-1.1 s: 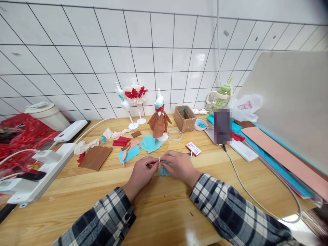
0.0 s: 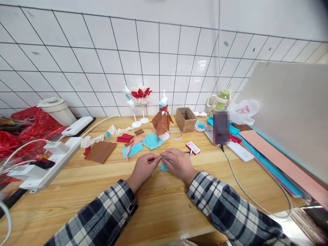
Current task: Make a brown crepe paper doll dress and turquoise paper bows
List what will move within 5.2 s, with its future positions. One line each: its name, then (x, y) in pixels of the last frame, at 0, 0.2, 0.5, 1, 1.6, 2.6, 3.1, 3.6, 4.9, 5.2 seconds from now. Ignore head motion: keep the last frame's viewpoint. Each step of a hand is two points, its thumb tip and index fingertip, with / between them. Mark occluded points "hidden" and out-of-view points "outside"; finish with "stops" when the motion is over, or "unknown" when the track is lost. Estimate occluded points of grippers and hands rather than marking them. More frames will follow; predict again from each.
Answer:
right hand: (163, 160)/(161, 157) (163, 160)/(160, 158) (164, 159)/(161, 159) (165, 156)/(163, 156) (168, 153)/(166, 153) (188, 116)/(189, 115) (188, 122)/(186, 122) (190, 119)/(188, 120) (165, 155)/(162, 156) (164, 157)/(163, 158)

